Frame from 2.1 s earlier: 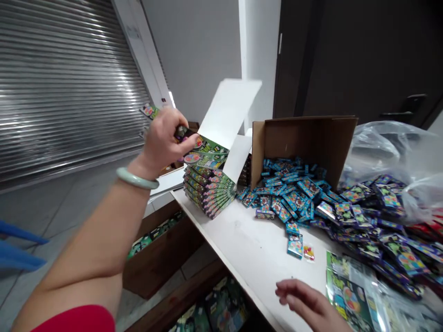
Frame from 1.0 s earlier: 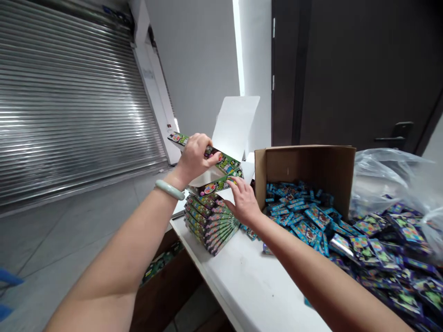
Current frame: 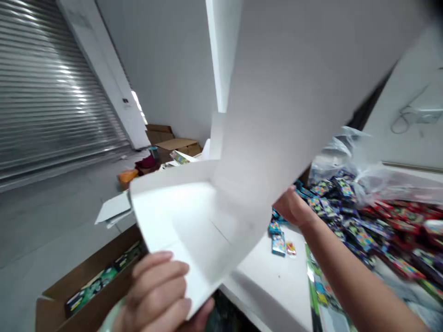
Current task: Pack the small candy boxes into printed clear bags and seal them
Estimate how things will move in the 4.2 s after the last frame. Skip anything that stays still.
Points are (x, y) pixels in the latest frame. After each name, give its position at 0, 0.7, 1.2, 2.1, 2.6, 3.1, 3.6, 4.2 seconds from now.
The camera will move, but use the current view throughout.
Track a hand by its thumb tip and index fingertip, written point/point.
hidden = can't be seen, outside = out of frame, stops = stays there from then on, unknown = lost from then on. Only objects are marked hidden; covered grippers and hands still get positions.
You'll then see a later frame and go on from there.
white-lined display box with open lid: (221, 203) (257, 245) (262, 232) (262, 227) stops
green and black printed clear bag: (337, 285) (337, 285) (337, 285) (353, 279) (394, 278) outside outside outside
left hand: (189, 302)/(190, 315) outside (279, 311)/(275, 317) (320, 286)/(312, 271) (333, 259)/(324, 239) (363, 306)/(361, 308) (355, 304)/(354, 285) (382, 303)/(362, 290)
right hand: (268, 183)/(253, 180) (277, 212)/(275, 218) (280, 208)/(279, 208) (351, 302)/(338, 267) (366, 263)/(365, 267) (392, 288)/(381, 271) (386, 310)/(375, 305) (402, 325)/(405, 331)

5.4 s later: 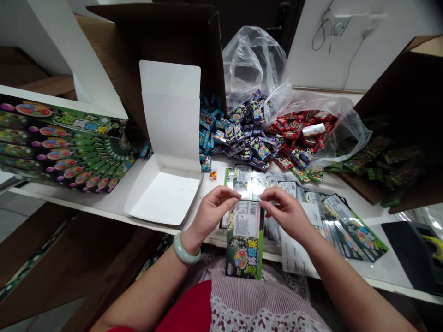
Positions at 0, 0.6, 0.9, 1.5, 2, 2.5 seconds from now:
green and black printed clear bag: (245, 238) (240, 240) (244, 241) (255, 234) (256, 231) (257, 238)
left hand: (238, 201)/(236, 196) (234, 205)/(235, 209) (238, 212)/(238, 210) (239, 202)/(239, 200) (241, 201)/(239, 199) (249, 205)/(248, 205)
right hand: (261, 204)/(261, 199) (254, 210)/(253, 210) (260, 213)/(258, 212) (304, 199)/(299, 196) (305, 204)/(304, 204) (274, 200)/(276, 205)

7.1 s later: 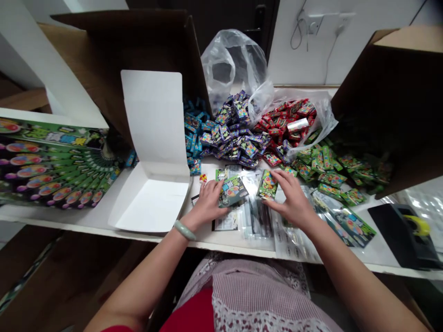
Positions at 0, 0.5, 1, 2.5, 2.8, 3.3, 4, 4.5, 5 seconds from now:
green and black printed clear bag: (228, 192) (235, 209) (234, 208) (228, 206) (233, 208) (233, 211) (223, 206) (220, 204) (227, 207)
small green candy box: (268, 185) (263, 209) hidden hidden hidden hidden hidden hidden hidden
small red candy box: hidden hidden hidden (262, 184) (261, 201) hidden hidden hidden hidden
small purple candy box: hidden hidden hidden hidden hidden hidden (251, 146) (259, 188) (253, 199)
left hand: (227, 208)/(226, 180) (227, 225)/(234, 192) (228, 220)/(233, 191) (225, 222)/(224, 191) (228, 224)/(229, 191) (228, 226)/(228, 192) (218, 223)/(215, 190) (219, 220)/(213, 189) (223, 225)/(221, 191)
right hand: (267, 197)/(269, 170) (268, 224)/(252, 196) (258, 209)/(252, 192) (261, 193)/(265, 175) (271, 217)/(252, 196) (253, 208)/(243, 193) (246, 149)/(249, 145) (256, 187)/(255, 175) (263, 211)/(246, 193)

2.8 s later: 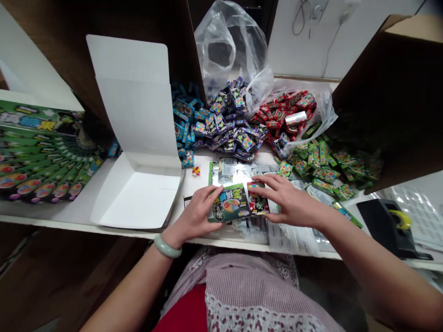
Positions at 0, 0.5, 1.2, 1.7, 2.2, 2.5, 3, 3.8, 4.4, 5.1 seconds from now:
green and black printed clear bag: (228, 204) (227, 207) (218, 202) (214, 200) (221, 203) (226, 207) (220, 202) (223, 206) (208, 203) (191, 204)
small purple candy box: hidden hidden (248, 140) (255, 184) (250, 196) (249, 200) hidden hidden hidden hidden
small blue candy box: (188, 160) (188, 160) (188, 160) (188, 160) (188, 160) (188, 160) (188, 160) (188, 160) (188, 160) (205, 160)
left hand: (222, 220)/(225, 187) (223, 222)/(224, 188) (212, 219)/(210, 186) (213, 216)/(208, 184) (217, 221)/(216, 187) (220, 227)/(222, 191) (219, 222)/(214, 187) (219, 223)/(217, 191) (206, 226)/(194, 188) (192, 223)/(180, 188)
right hand: (268, 214)/(249, 193) (250, 205)/(239, 190) (243, 142)/(246, 139) (253, 182)/(251, 170) (260, 207)/(242, 189) (257, 211)/(237, 188) (243, 193)/(234, 180) (241, 185)/(240, 172) (218, 163)/(213, 162) (207, 152)/(206, 152)

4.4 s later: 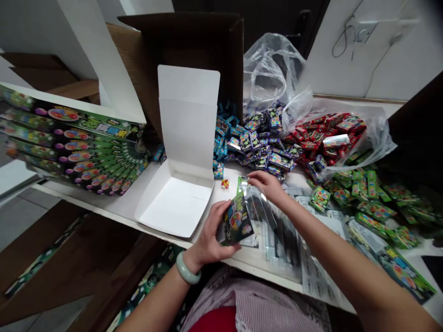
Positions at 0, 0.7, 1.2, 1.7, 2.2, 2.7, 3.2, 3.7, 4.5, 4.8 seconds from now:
green and black printed clear bag: (238, 219) (221, 217) (244, 217) (265, 224) (266, 253) (268, 276) (267, 270) (265, 280) (263, 274) (260, 277)
small blue candy box: (218, 171) (236, 173) (293, 190) (288, 220) (285, 222) (274, 236) (272, 233) (269, 242) (264, 237) (262, 240)
left hand: (239, 245)/(231, 203) (226, 239)/(217, 201) (244, 235)/(240, 201) (260, 244)/(261, 208) (264, 233)/(261, 212) (265, 261)/(262, 230) (259, 255)/(256, 228) (259, 258)/(259, 243) (261, 235)/(257, 234) (259, 236)/(255, 235)
right hand: (251, 179)/(245, 177) (240, 166)/(238, 165) (301, 184)/(298, 177) (285, 210)/(288, 205) (284, 230)/(277, 214) (275, 246)/(268, 239) (288, 246)/(290, 236) (285, 253)/(286, 258) (273, 239)/(276, 242) (271, 240)/(276, 247)

